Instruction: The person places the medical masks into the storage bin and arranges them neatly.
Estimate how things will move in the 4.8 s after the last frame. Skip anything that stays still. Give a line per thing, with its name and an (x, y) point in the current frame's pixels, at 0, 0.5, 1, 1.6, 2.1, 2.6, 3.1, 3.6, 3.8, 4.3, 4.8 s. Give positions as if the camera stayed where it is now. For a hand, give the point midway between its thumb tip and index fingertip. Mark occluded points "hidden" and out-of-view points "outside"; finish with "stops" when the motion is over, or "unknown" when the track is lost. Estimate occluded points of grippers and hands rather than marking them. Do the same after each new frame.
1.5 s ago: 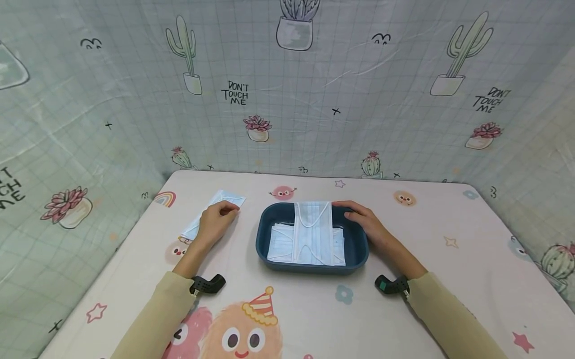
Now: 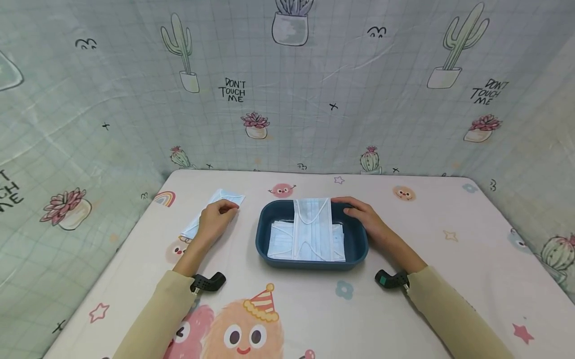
left hand: (233, 208) (234, 208) (233, 208) (234, 208) (234, 209) (234, 206) (234, 206) (229, 202) (222, 200) (204, 209) (202, 212)

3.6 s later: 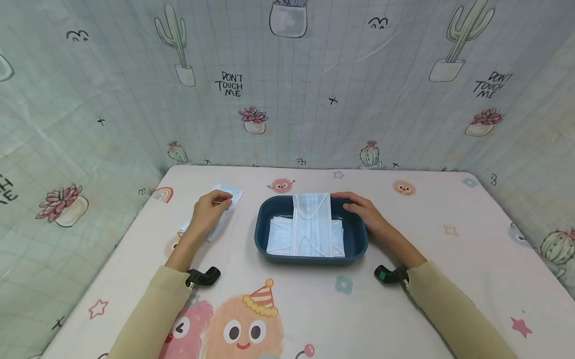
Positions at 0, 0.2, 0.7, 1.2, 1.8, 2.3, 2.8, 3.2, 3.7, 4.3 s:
light blue medical mask: (214, 210) (214, 210) (213, 213) (214, 214) (217, 189) (266, 198) (303, 218) (312, 223) (310, 220) (309, 210)
light blue medical mask: (312, 224) (312, 224) (312, 224) (312, 224) (312, 224) (312, 224) (312, 224) (305, 229) (296, 234) (285, 241)
left hand: (227, 198) (220, 197) (202, 206) (200, 208) (202, 187) (250, 191) (297, 211) (301, 218) (299, 218) (298, 201)

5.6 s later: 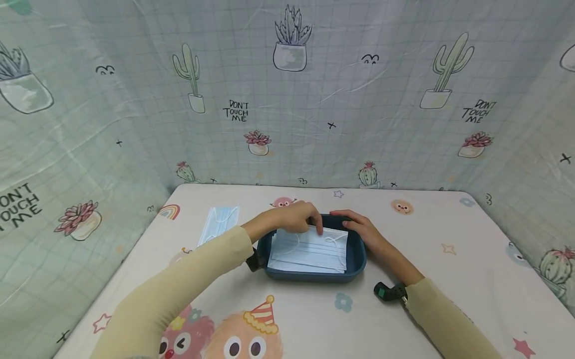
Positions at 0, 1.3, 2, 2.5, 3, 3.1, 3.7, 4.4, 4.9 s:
light blue medical mask: (218, 224) (218, 224) (217, 220) (215, 221) (213, 222) (210, 223) (211, 221) (229, 190) (279, 200)
left hand: (310, 233) (213, 205) (209, 220) (201, 219) (204, 221) (202, 221) (204, 216) (230, 188) (282, 190)

